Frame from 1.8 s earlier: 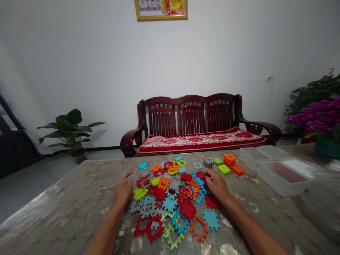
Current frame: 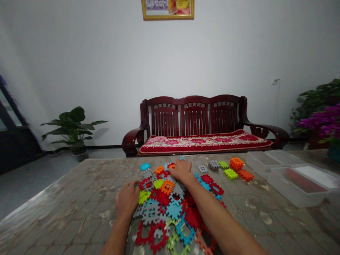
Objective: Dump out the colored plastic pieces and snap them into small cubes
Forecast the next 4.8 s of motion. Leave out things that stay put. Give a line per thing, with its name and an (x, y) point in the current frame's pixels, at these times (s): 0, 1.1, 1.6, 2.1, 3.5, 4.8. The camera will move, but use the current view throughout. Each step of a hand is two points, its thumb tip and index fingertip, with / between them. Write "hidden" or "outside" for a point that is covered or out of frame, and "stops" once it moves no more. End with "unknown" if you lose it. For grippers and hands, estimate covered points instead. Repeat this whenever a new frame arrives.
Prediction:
orange plastic frame piece: (172, 166) (243, 173) (244, 174) (247, 175) stops
orange plastic grid piece: (167, 187) (167, 187) (167, 187) (167, 187) (217, 176) (224, 185)
left hand: (136, 187)/(138, 183) (136, 185)/(137, 182) (136, 185)/(137, 182) (131, 185)/(134, 180) (128, 186)/(129, 179) (129, 182)/(123, 180)
right hand: (169, 169)/(176, 163) (238, 161)/(240, 155) (238, 162)/(240, 155) (185, 182)/(182, 175) (219, 177)/(213, 174) (223, 190)/(222, 176)

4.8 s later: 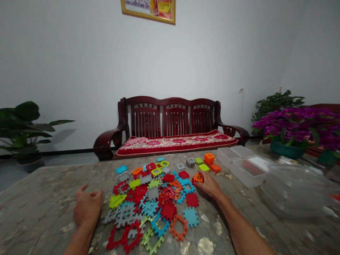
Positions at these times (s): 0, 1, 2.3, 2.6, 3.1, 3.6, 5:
orange plastic grid piece: (198, 178) (201, 172) (208, 157) stops
small orange plastic piece: (137, 171) (137, 171) (137, 171) (137, 171) (137, 170) (137, 168) (175, 181)
left hand: (101, 188)/(93, 187) (95, 193)/(100, 192) (102, 192)/(106, 191) (104, 192)/(111, 187) (135, 174)/(135, 168) (137, 171)/(135, 162) (107, 192)/(107, 189)
right hand: (197, 183)/(197, 171) (199, 175)/(201, 167) (199, 165)/(198, 161) (187, 182)/(184, 180) (194, 175)/(191, 175) (193, 176)/(190, 176) (178, 187)/(176, 173)

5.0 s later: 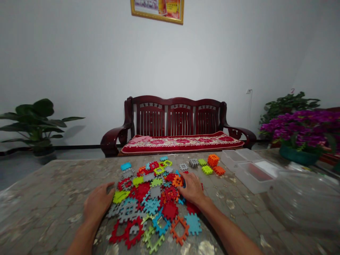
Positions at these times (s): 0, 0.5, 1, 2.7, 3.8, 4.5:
small orange plastic piece: (177, 181) (176, 182) (176, 182) (211, 157) stops
left hand: (111, 188)/(112, 185) (112, 188)/(113, 186) (113, 188)/(114, 185) (113, 188)/(114, 186) (117, 187)/(118, 183) (118, 187)/(121, 183)
right hand: (180, 187)/(179, 173) (178, 188)/(178, 179) (179, 185)/(178, 175) (207, 159)/(206, 154) (157, 178)/(153, 174) (141, 177)/(144, 184)

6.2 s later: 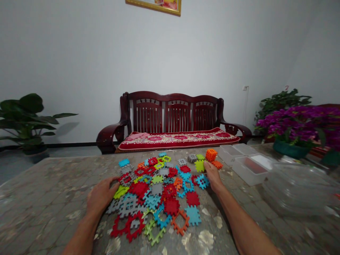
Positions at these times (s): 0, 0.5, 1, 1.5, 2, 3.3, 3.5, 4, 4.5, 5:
lime green plastic piece: (200, 166) (207, 166) (207, 164) (205, 162) (206, 163) (206, 163) (206, 163) hidden hidden hidden
lime green plastic frame piece: (159, 165) (159, 165) (159, 165) (159, 165) (159, 165) (193, 169) (193, 168) (200, 161) (205, 162) (205, 162)
right hand: (204, 161)/(201, 167) (210, 170)/(212, 169) (208, 169)/(212, 164) (204, 165)/(206, 161) (170, 169)/(165, 164) (199, 172)/(195, 167) (194, 172)/(195, 166) (200, 165)/(202, 157) (206, 164)/(207, 158) (187, 172)/(183, 170)

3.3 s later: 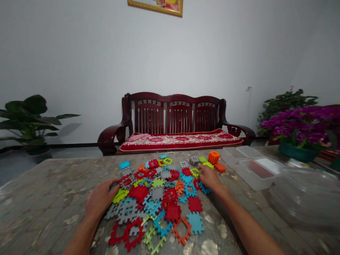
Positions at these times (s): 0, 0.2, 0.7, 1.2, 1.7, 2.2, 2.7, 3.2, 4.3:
lime green plastic frame piece: (195, 172) (196, 171) (203, 163) (208, 165) stops
small gray plastic piece: (166, 174) (166, 174) (166, 174) (166, 174) (166, 174) (166, 174) (166, 174) (164, 172) (193, 172)
right hand: (202, 175)/(197, 169) (197, 175)/(197, 168) (203, 168)/(205, 160) (209, 167)/(210, 161) (189, 175)/(185, 172) (186, 175)/(182, 173) (181, 181)/(178, 183) (168, 176)/(166, 172) (195, 176)/(195, 168)

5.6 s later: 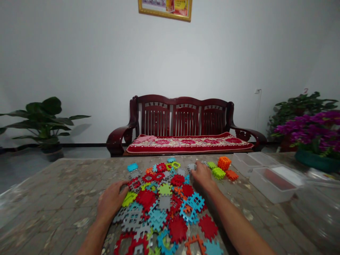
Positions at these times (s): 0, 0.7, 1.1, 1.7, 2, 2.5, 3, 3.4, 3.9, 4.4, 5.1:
small gray plastic piece: (181, 172) hidden hidden (203, 182) (203, 182) (208, 184) (207, 183) (198, 170) (199, 164) (202, 166) (202, 166)
right hand: (195, 170)/(196, 165) (177, 172)/(181, 168) (185, 169)/(184, 170) (208, 183)/(208, 175) (207, 187)/(206, 176) (212, 189)/(209, 181) (212, 189)/(209, 180) (201, 175)/(201, 166) (194, 170)/(196, 163) (172, 214)/(166, 196) (168, 201)/(163, 200)

